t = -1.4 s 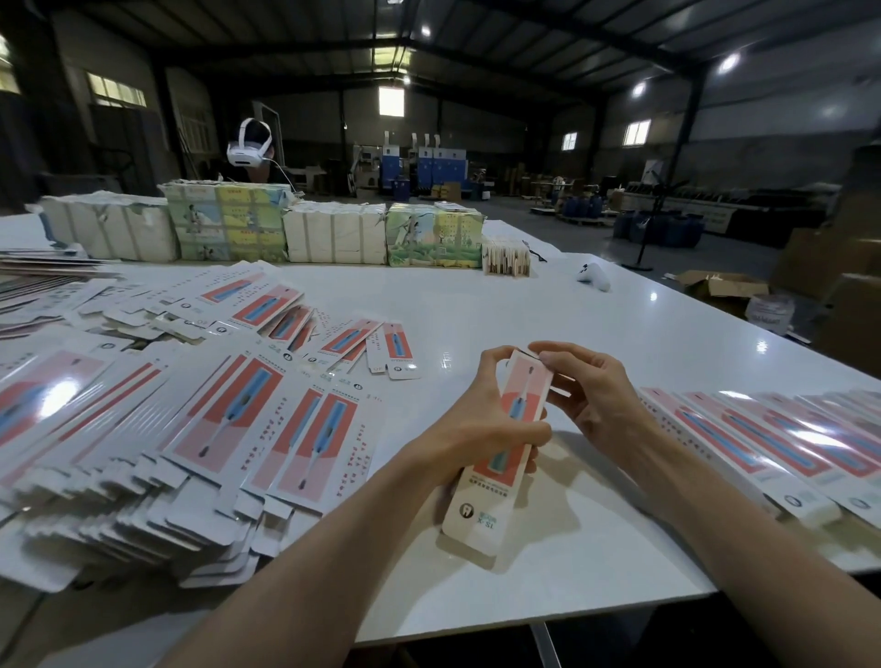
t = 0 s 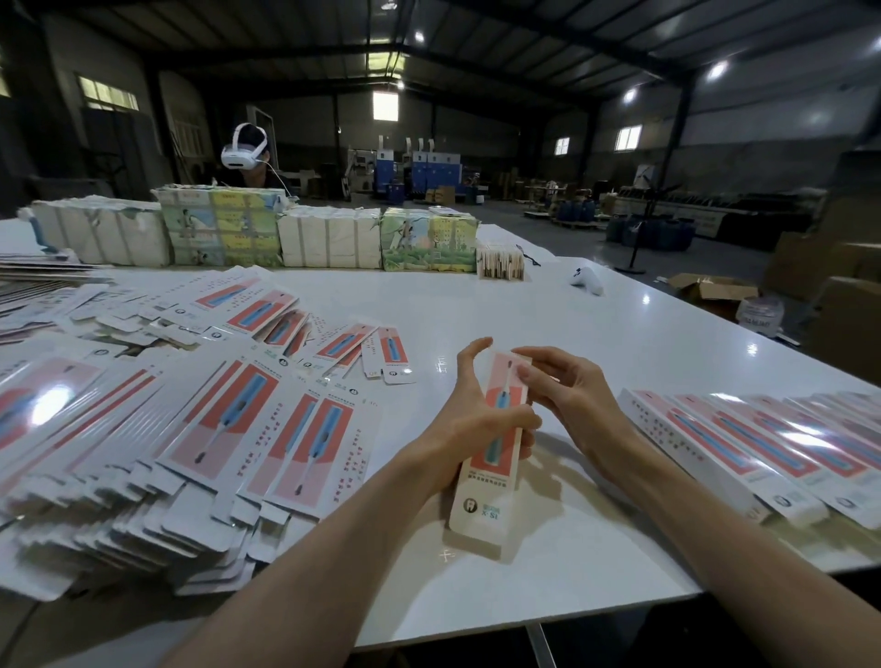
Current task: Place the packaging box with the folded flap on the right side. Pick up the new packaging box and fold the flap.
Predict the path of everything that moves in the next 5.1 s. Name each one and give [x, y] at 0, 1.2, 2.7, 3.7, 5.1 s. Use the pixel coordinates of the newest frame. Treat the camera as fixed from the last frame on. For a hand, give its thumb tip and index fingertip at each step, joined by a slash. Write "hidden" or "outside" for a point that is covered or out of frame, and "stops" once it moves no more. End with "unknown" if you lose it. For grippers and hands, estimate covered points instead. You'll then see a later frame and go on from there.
white and pink thermometer box: [496, 443] [671, 451] [716, 448] stops
white and pink thermometer box: [321, 449] [321, 449] [359, 422] [485, 417] [488, 432]
left hand: [538, 416]/[494, 344] [518, 414]/[526, 438] [398, 427]/[369, 400] [498, 376]/[496, 362] [464, 343]/[515, 397]
right hand: [522, 367]/[514, 355] [646, 427]/[652, 407] [534, 416]/[519, 405] [514, 355]/[517, 373] [504, 362]/[503, 336]

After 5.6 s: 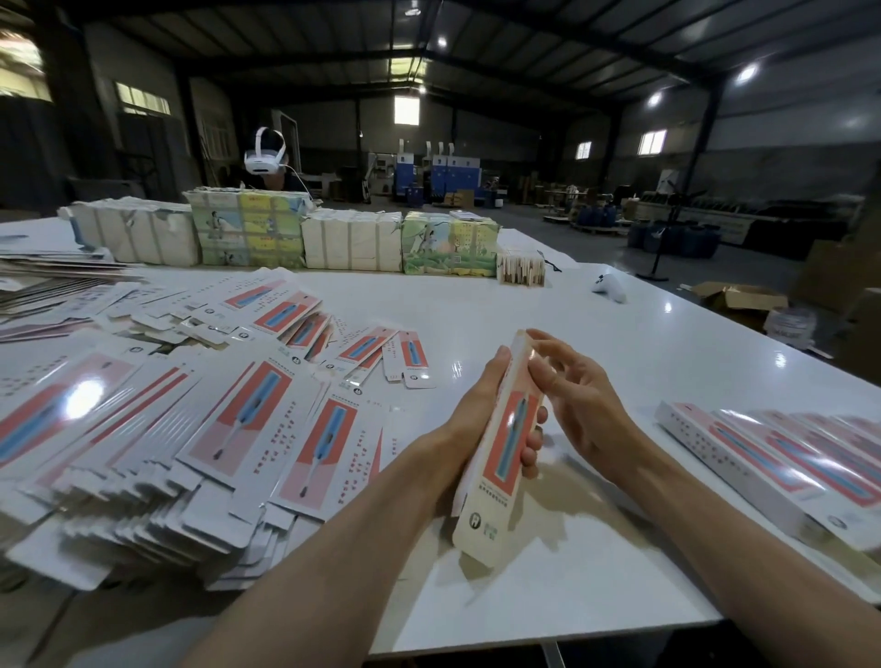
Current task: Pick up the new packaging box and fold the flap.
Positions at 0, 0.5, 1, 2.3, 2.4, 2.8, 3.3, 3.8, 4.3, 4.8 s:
white and pink thermometer box: [504, 443] [506, 432] [514, 420] [521, 449] [519, 450] [522, 452] [521, 452] [511, 448] [525, 433] [573, 404]
left hand: [514, 348]/[538, 421] [484, 344]/[531, 390] [509, 346]/[508, 324] [566, 438]/[526, 363] [564, 436]/[523, 359] [565, 442]/[531, 362] [567, 442]/[536, 351] [553, 432]/[516, 355] [512, 357]/[526, 376] [530, 380]/[543, 392]
right hand: [531, 364]/[517, 361] [528, 366]/[526, 349] [539, 353]/[541, 343] [556, 362]/[536, 357] [555, 358]/[532, 359] [551, 361]/[538, 365] [557, 366]/[540, 370] [535, 369]/[527, 361] [526, 371]/[513, 356] [540, 393]/[551, 355]

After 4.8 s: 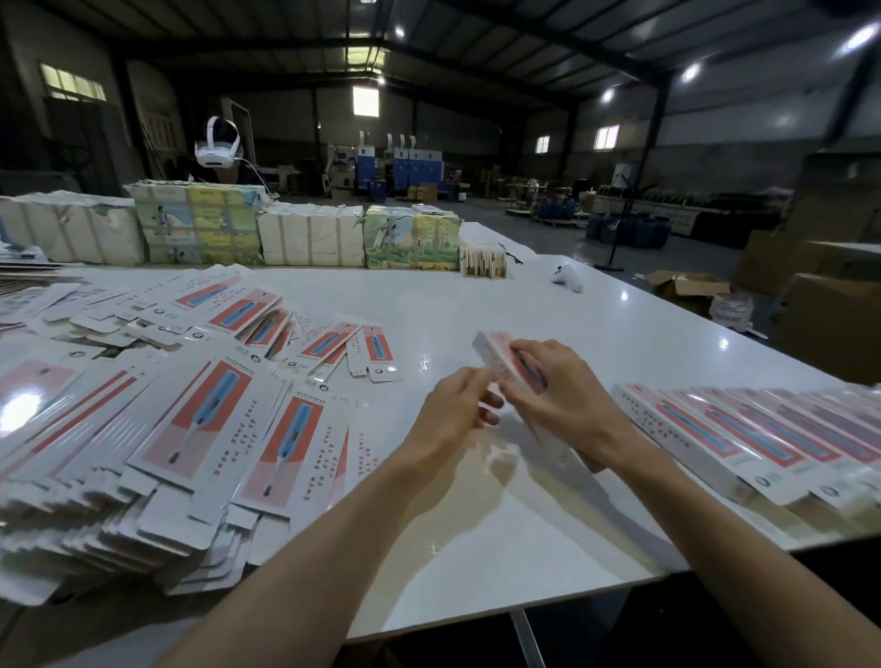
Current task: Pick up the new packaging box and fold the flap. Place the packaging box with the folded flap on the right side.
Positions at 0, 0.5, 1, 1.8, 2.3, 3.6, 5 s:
white and pink thermometer box: [530, 388] [661, 438] [691, 441] stops
white and pink thermometer box: [289, 446] [289, 446] [289, 446] [274, 450] [452, 388] [442, 373] [444, 401]
left hand: [490, 368]/[504, 380] [503, 423]/[522, 428] [498, 385]/[507, 389] [329, 425]/[302, 399] [485, 362]/[470, 374] [404, 334]/[439, 330] [442, 341]/[473, 370]
right hand: [501, 381]/[510, 343] [635, 422]/[645, 400] [525, 381]/[526, 365] [505, 406]/[493, 394] [516, 375]/[502, 385] [481, 390]/[462, 422] [469, 342]/[476, 330]

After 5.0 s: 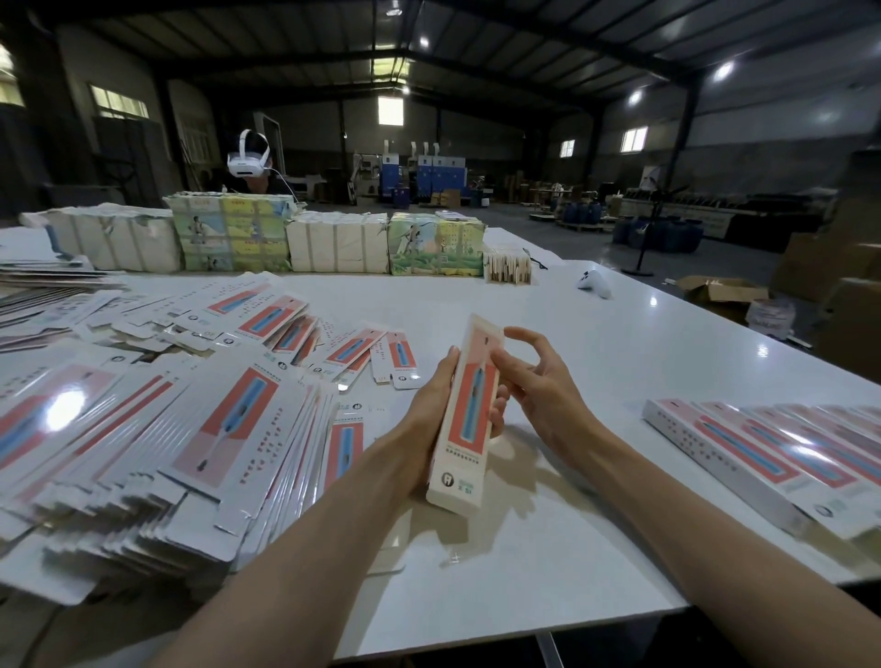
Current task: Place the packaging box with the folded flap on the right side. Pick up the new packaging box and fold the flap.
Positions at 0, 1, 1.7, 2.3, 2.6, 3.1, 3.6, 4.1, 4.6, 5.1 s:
white and pink thermometer box: [468, 410] [473, 438] [479, 441] [470, 433] [468, 435] [490, 423] [548, 389] [697, 457] [719, 464] [719, 464]
left hand: [467, 349]/[498, 379] [518, 402]/[483, 350] [522, 419]/[486, 353] [513, 398]/[478, 343] [509, 397]/[474, 345] [470, 346]/[486, 359] [505, 386]/[512, 391] [510, 425]/[521, 424] [487, 409]/[505, 412] [369, 394]/[330, 361]
right hand: [494, 350]/[501, 338] [518, 350]/[505, 340] [513, 355]/[502, 357] [503, 356]/[493, 347] [497, 359]/[489, 354] [488, 364]/[478, 354] [520, 389]/[522, 348] [664, 443]/[678, 418] [536, 390]/[539, 396] [525, 410]/[523, 414]

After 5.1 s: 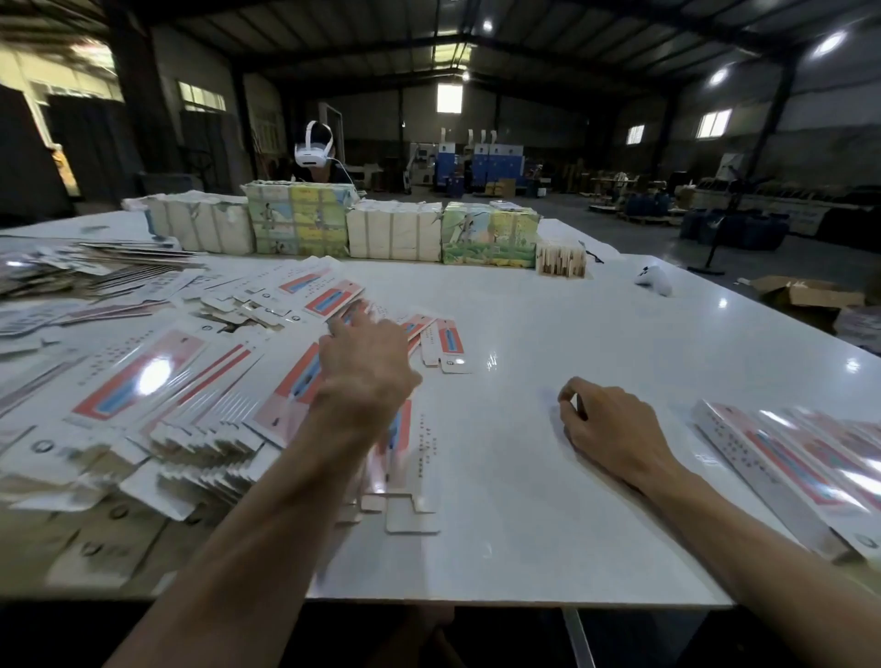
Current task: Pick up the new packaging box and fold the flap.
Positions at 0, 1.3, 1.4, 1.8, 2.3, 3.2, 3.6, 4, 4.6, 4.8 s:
white and pink thermometer box: [297, 393] [515, 399] [522, 409] [531, 403] [487, 352] [515, 405] [509, 394] [512, 392] [520, 400] [510, 406]
left hand: [419, 374]/[384, 341] [542, 376]/[516, 391] [548, 385]/[526, 404] [504, 349]/[526, 383] [491, 324]/[511, 321] [501, 335]/[536, 380] [518, 328]/[537, 394] [501, 332]/[537, 373] [566, 384]/[515, 319] [554, 394]/[515, 326]
right hand: [570, 401]/[567, 405] [601, 372]/[585, 386] [619, 359]/[591, 369] [602, 359]/[596, 352] [546, 391]/[556, 397] [539, 345]/[531, 331] [542, 339]/[541, 341] [543, 341]/[549, 319] [543, 342]/[550, 319] [537, 346]/[533, 333]

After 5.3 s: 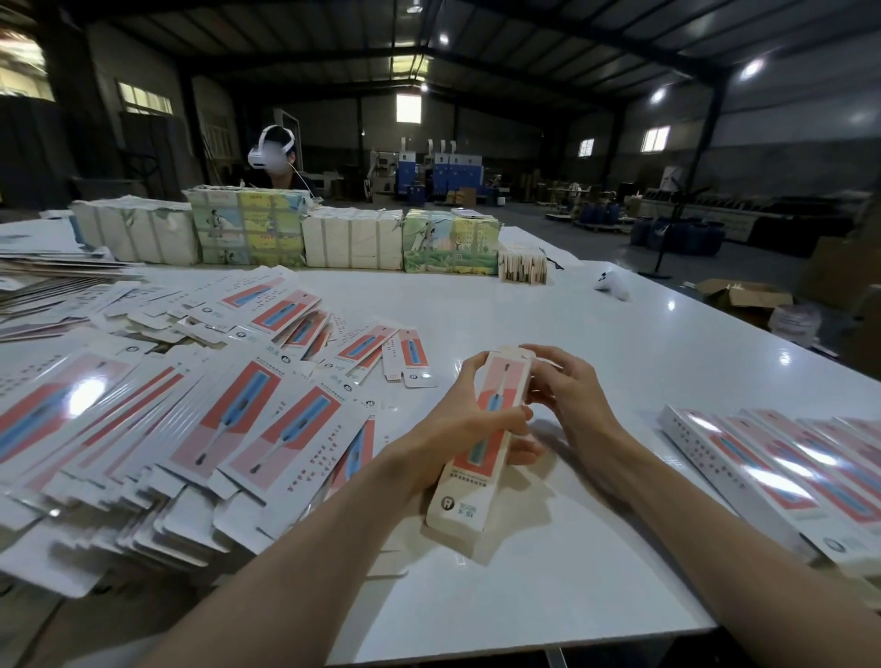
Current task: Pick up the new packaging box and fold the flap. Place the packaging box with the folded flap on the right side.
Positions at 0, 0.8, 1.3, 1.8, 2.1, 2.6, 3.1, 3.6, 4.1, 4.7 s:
white and pink thermometer box: [483, 441] [486, 443] [478, 436] [478, 437] [493, 419] [552, 391] [715, 465] [742, 476] stops
white and pink thermometer box: [295, 434] [295, 434] [295, 434] [295, 434] [295, 434] [295, 434] [295, 434] [295, 434] [295, 434] [288, 464]
left hand: [531, 418]/[498, 354] [533, 429]/[498, 344] [523, 417]/[492, 344] [526, 414]/[487, 346] [478, 350]/[483, 363] [491, 358]/[517, 387] [523, 437]/[531, 438] [526, 435]/[533, 438] [490, 415]/[493, 414] [349, 468]/[300, 419]
right hand: [530, 362]/[517, 352] [531, 363]/[520, 363] [512, 357]/[509, 342] [512, 361]/[506, 355] [500, 369]/[494, 353] [515, 399]/[533, 358] [667, 443]/[683, 416] [604, 390]/[617, 378] [541, 389]/[536, 383] [536, 396]/[522, 391]

